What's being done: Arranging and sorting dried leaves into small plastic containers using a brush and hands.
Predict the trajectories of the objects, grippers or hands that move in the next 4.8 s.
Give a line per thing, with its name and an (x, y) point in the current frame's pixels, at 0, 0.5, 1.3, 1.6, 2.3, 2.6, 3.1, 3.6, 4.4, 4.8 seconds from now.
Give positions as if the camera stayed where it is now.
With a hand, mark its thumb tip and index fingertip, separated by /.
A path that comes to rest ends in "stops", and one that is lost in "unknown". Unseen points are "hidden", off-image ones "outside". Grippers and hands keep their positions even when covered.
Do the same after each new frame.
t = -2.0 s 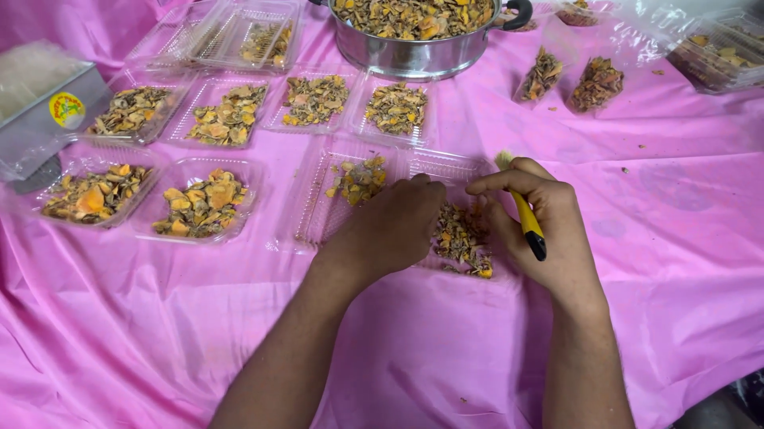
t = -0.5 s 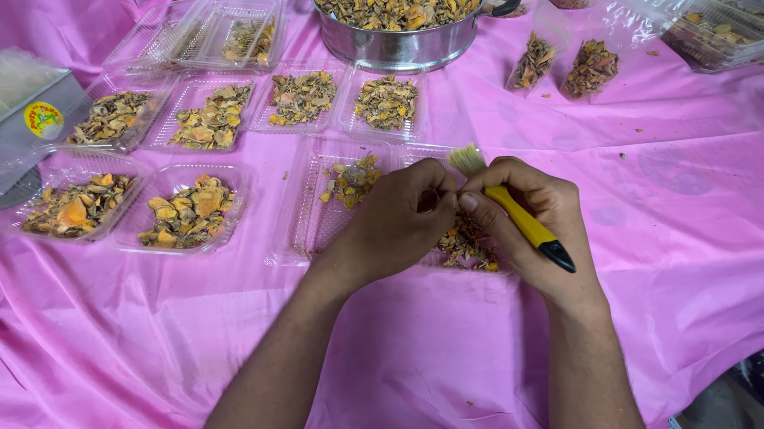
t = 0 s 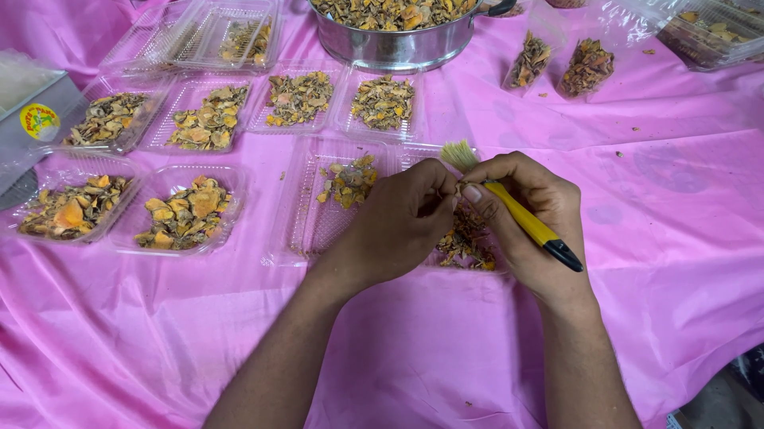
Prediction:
yellow-handled paintbrush: (509, 205) (507, 210) (556, 233) (530, 225) (550, 233) (513, 215) (504, 225) (519, 231) (528, 229) (586, 248)
small dried brown slice: (460, 188) (459, 189) (445, 177) (431, 168) (439, 173) (456, 189) (457, 193) (456, 191) (461, 186) (456, 174)
left hand: (453, 202)/(451, 214) (450, 209)/(441, 208) (431, 201)/(424, 200) (431, 186)/(413, 194) (429, 203)/(422, 198) (446, 212)/(436, 210) (450, 189)/(437, 211) (452, 202)/(451, 213) (455, 195)/(466, 201) (443, 182)/(441, 201)
right hand: (467, 190)/(468, 184) (461, 194)/(467, 185) (518, 201)/(518, 190) (500, 209)/(492, 190) (510, 212)/(494, 198) (462, 196)/(461, 175) (468, 204)/(464, 191) (480, 217)/(474, 194) (490, 209)/(475, 190) (552, 228)/(630, 191)

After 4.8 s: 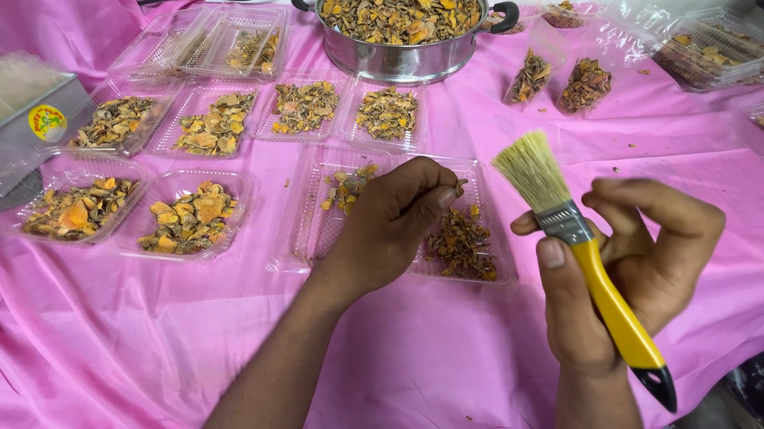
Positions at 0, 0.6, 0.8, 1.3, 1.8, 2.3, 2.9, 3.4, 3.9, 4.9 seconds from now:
yellow-handled paintbrush: (587, 260) (584, 261) (555, 271) (582, 227) (485, 233) (508, 224) (534, 258) (527, 233) (502, 237) (529, 236)
small dried orange slice: hidden hidden hidden hidden hidden (458, 217) (444, 193) (433, 190) (448, 207) hidden
left hand: (448, 193)/(445, 211) (444, 189)/(447, 204) (442, 188)/(446, 197) (365, 158)/(372, 170) (386, 183)/(401, 176) (449, 222)/(452, 234) (433, 207)/(428, 210) (421, 200)/(417, 208) (440, 216)/(443, 221) (447, 209)/(453, 220)
right hand: (554, 239)/(629, 206) (542, 230)/(550, 213) (508, 252)/(504, 233) (538, 195)/(517, 195) (453, 255)/(442, 240) (467, 221)/(463, 209) (495, 238)/(505, 215) (496, 202)/(478, 198) (459, 220)/(466, 204) (488, 202)/(482, 196)

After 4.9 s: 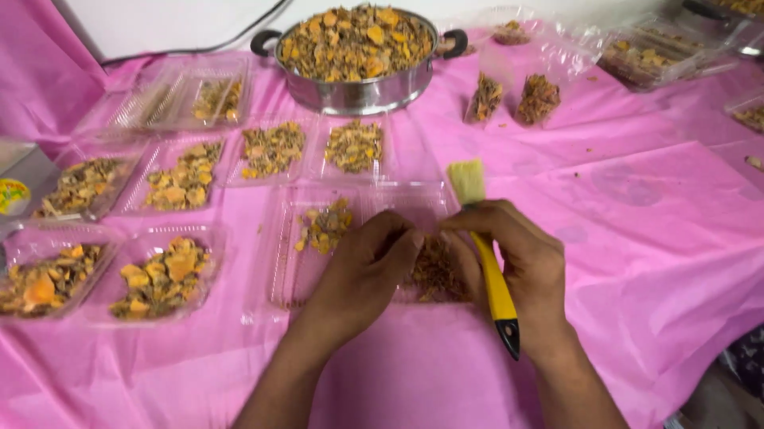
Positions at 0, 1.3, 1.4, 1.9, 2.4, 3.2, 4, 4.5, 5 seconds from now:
yellow-handled paintbrush: (488, 260) (514, 263) (498, 266) (478, 263) (464, 276) (467, 311) (505, 308) (467, 280) (480, 276)
small dried yellow-brown slice: hidden hidden hidden hidden (422, 240) hidden (396, 255) (403, 240) (416, 247)
left hand: (412, 238)/(420, 247) (337, 225)/(342, 234) (322, 227)/(319, 225) (400, 243)/(407, 252) (408, 256)/(417, 268) (395, 244)/(402, 254) (388, 242)/(387, 257) (381, 253)/(381, 262) (402, 249)/(411, 254)
right hand: (445, 230)/(439, 226) (464, 244)/(444, 255) (465, 272)/(433, 269) (439, 261)/(434, 252) (432, 261)/(426, 250) (437, 286)/(428, 281) (464, 276)/(464, 271) (434, 254)/(419, 241) (437, 249)/(428, 247)

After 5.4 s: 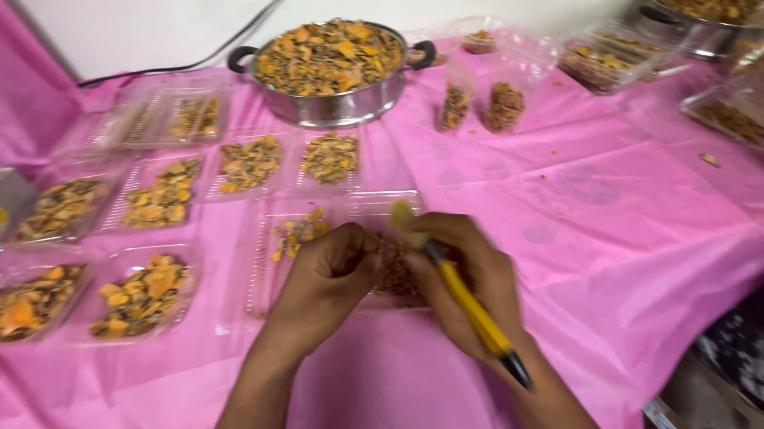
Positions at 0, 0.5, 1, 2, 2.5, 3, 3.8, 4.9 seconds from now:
yellow-handled paintbrush: (457, 290) (446, 298) (472, 245) (450, 250) (482, 266) (468, 282) (482, 248) (490, 292)
left hand: (378, 257)/(362, 272) (361, 243)/(364, 258) (273, 244)/(286, 232) (373, 259)/(368, 269) (379, 302)/(386, 312) unknown
right hand: (410, 257)/(415, 226) (400, 267)/(413, 245) (427, 216)/(423, 219) (417, 243)/(403, 246) (437, 284)/(431, 278) (434, 289)/(438, 297) (427, 242)/(433, 243) (441, 271)/(462, 234)

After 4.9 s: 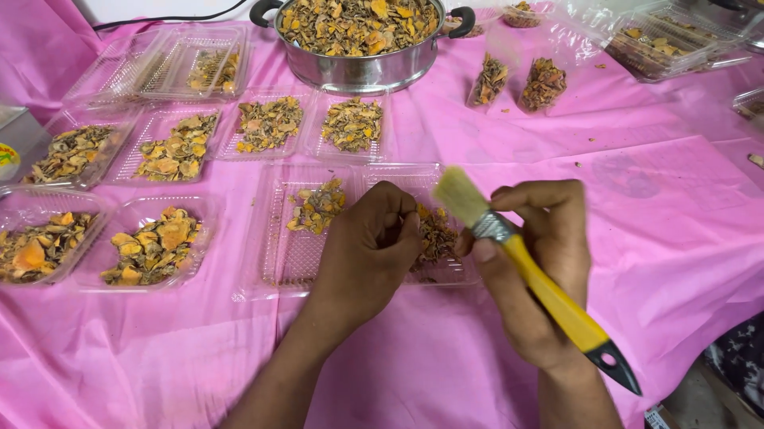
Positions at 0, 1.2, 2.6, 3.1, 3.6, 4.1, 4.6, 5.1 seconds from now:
yellow-handled paintbrush: (530, 272) (459, 261) (517, 277) (516, 222) (472, 242) (496, 235) (491, 246) (490, 240)
small dried orange slice: hidden (409, 222) (394, 213) hidden hidden hidden hidden hidden
left hand: (414, 222)/(408, 232) (401, 231)/(392, 243) (385, 221)/(388, 231) (325, 210)/(329, 215) (381, 220)/(374, 236) (410, 238)/(407, 238) (419, 242)/(415, 256) (411, 238)/(416, 246)
right hand: (479, 245)/(505, 207) (419, 239)/(420, 217) (464, 241)/(464, 233) (476, 194)/(455, 194) (433, 238)/(421, 244) (437, 222)/(434, 217) (430, 236)/(426, 225) (430, 239)/(430, 218)

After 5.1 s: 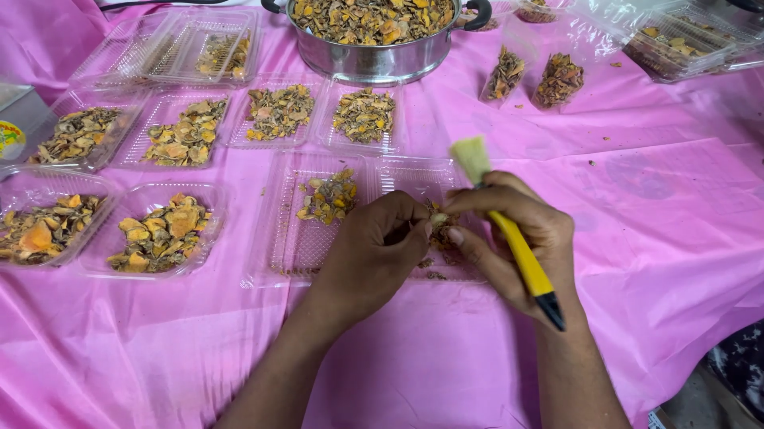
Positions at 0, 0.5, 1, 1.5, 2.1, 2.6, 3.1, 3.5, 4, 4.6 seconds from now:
yellow-handled paintbrush: (510, 234) (511, 241) (513, 249) (512, 250) (509, 251) (497, 256) (519, 266) (497, 268) (519, 270) (482, 249)
curled pale dried slice: (437, 219) (438, 233) (441, 245) (441, 247) (434, 235) (430, 247) (413, 225) (399, 208) (403, 206) (429, 232)
left hand: (425, 230)/(431, 238) (425, 239)/(428, 254) (423, 252)/(414, 267) (424, 255)/(415, 270) (424, 255)/(416, 265) (420, 261)/(401, 259) (402, 230)/(378, 236) (395, 221)/(369, 231) (398, 220)/(361, 231) (417, 246)/(414, 251)
right hand: (447, 230)/(448, 209) (448, 228)/(447, 218) (449, 246)/(449, 235) (448, 250)/(450, 239) (442, 238)/(441, 227) (443, 239)/(436, 233) (498, 252)/(490, 221) (464, 239)/(454, 247) (481, 233)/(470, 227) (450, 224)/(434, 219)

